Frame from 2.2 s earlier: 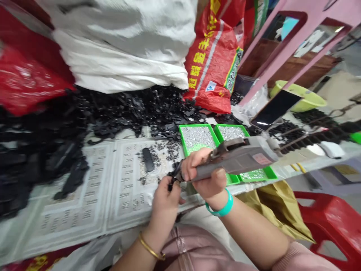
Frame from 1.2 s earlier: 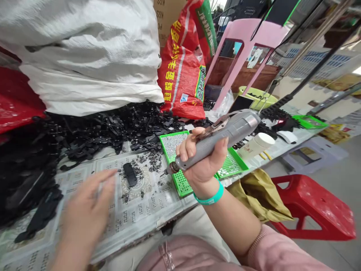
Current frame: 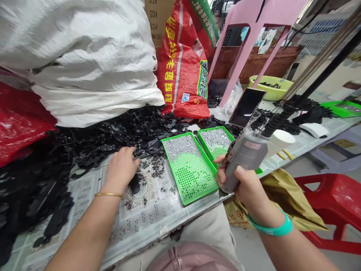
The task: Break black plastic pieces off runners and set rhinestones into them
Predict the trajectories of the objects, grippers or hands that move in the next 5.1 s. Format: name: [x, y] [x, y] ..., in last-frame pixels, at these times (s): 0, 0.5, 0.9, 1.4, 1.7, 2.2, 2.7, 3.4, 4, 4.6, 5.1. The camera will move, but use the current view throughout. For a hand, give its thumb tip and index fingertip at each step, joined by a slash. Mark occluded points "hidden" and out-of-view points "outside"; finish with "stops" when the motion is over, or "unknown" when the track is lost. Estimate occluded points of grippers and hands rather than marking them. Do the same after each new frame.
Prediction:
grey electric screwdriver: [243, 160] [254, 144] [219, 127] stops
black plastic bracket with knobbed arms: hidden [129, 161] [152, 180] [144, 207] [114, 222] [124, 217] [127, 210] [128, 215] [132, 215] [134, 215] [137, 216]
left hand: [138, 158]/[136, 151] [132, 158]/[131, 158] [159, 184]/[156, 185] [129, 203]/[139, 196] [122, 209]/[126, 207] [131, 211]/[140, 208] [125, 208]/[126, 208] [129, 210]/[128, 206] [133, 211]/[134, 205] [132, 208]/[136, 206] [134, 208]/[137, 209]
right hand: [237, 166]/[218, 161] [239, 144]/[229, 140] [225, 164]/[237, 142] [143, 222]/[150, 208] [139, 191]/[143, 190] [129, 189]/[128, 187] [132, 208]/[133, 205] [127, 205]/[127, 201] [129, 204]/[130, 200] [132, 204]/[131, 204] [133, 206]/[134, 204]

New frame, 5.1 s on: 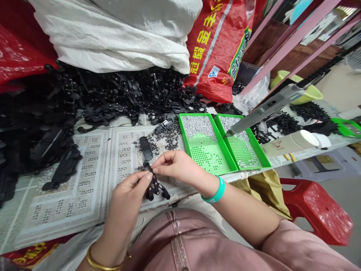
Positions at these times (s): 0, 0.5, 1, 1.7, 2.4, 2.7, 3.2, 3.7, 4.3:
black plastic bracket with knobbed arms: [153, 181] [156, 181] [155, 182] [141, 173] [145, 170] [144, 174] [146, 170] [144, 167] [144, 167]
left hand: [151, 173]/[150, 175] [152, 173]/[152, 174] [153, 174]/[153, 176] [145, 174]/[143, 174] [153, 169]/[148, 165] [156, 172]/[150, 167] [151, 171]/[150, 165] [150, 173]/[147, 166] [153, 173]/[149, 160]
right hand: [153, 171]/[152, 169] [156, 172]/[154, 171] [155, 173]/[155, 170] [156, 149]/[158, 150] [155, 169]/[155, 166] [154, 172]/[153, 168] [156, 172]/[162, 171] [154, 169]/[160, 172] [156, 173]/[158, 176]

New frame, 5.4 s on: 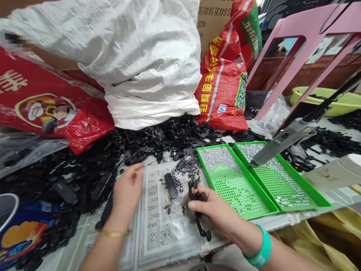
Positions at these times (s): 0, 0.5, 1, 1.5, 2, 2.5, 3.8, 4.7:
black plastic bracket with knobbed arms: [198, 209] [200, 217] [204, 217] [204, 219] [194, 222] [197, 224] [192, 227] [194, 231]
black plastic base plate: hidden hidden hidden [141, 168] [172, 214] [177, 223] [178, 228] [182, 227]
left hand: [144, 170]/[144, 166] [115, 153]/[118, 149] [107, 148]/[99, 152] [150, 169]/[150, 167] [187, 210]/[183, 210] [189, 217]/[185, 226] [183, 222]/[182, 212] [185, 222]/[185, 213]
right hand: [187, 204]/[190, 198] [188, 207]/[189, 206] [193, 211]/[194, 205] [193, 211]/[193, 201] [185, 216]/[187, 205] [187, 217]/[187, 208] [186, 215]/[187, 212] [185, 219]/[184, 217]

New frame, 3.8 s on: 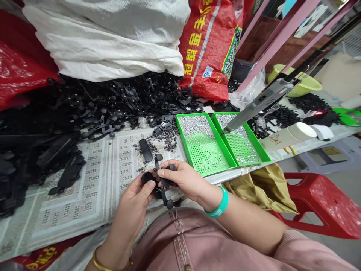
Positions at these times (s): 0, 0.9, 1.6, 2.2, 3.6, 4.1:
black plastic bracket with knobbed arms: [164, 181] [165, 184] [168, 185] [168, 182] [167, 173] [165, 173]
black plastic base plate: [151, 184] [154, 182] [157, 181] [156, 179] [158, 172] [157, 169]
left hand: [156, 178]/[155, 171] [157, 178]/[159, 172] [159, 175]/[160, 168] [159, 172]/[160, 165] [160, 165]/[160, 157] [159, 164]/[158, 158]

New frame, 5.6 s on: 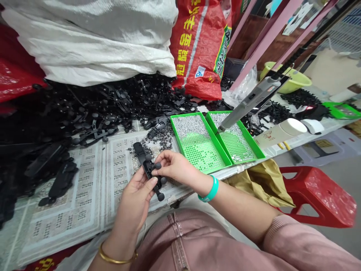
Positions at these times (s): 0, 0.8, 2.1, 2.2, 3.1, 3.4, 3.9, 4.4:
black plastic bracket with knobbed arms: [155, 178] [142, 187] [139, 174] [138, 172] [138, 173] [139, 173] [139, 173] [142, 171]
black plastic base plate: [151, 175] [142, 184] [137, 176] [138, 175] hidden hidden [142, 175] [145, 174]
black oblong plastic cover: hidden hidden [155, 158] [144, 172] [141, 174] [142, 174] [144, 169] [146, 167]
left hand: [158, 175]/[153, 161] [149, 180]/[136, 168] [145, 170]/[127, 163] [146, 168]/[129, 161] [141, 171]/[130, 167] [142, 172]/[133, 168] [137, 172]/[133, 165] [137, 167]/[135, 163]
right hand: [152, 173]/[156, 164] [167, 116]/[164, 118] [165, 164]/[159, 154] [159, 174]/[157, 163] [155, 171]/[160, 171] [156, 171]/[160, 170] [155, 165]/[154, 166] [156, 171]/[158, 164]

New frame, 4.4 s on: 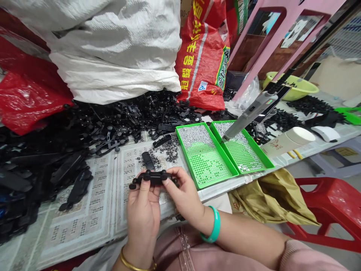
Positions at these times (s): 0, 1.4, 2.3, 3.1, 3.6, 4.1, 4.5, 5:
grey electric screwdriver: [249, 116] [249, 116] [249, 116] [247, 114] [259, 145] [247, 145] [261, 144] [251, 148]
black plastic bracket with knobbed arms: [151, 179] [165, 184] [167, 186] [176, 184] [183, 180] stops
black plastic base plate: [153, 182] [165, 190] [167, 192] hidden hidden hidden hidden hidden
black oblong plastic cover: [155, 176] [166, 189] [168, 191] [180, 186] [186, 181] stops
left hand: [146, 175]/[144, 171] [157, 197]/[158, 196] [161, 197]/[157, 189] [182, 182]/[177, 183] [189, 178]/[183, 182] stops
right hand: [164, 180]/[165, 173] [177, 188]/[176, 181] [176, 194]/[178, 185] [237, 120]/[249, 111] [249, 145]/[231, 139] [242, 147]/[225, 143] [259, 144]/[234, 141] [247, 151]/[227, 145]

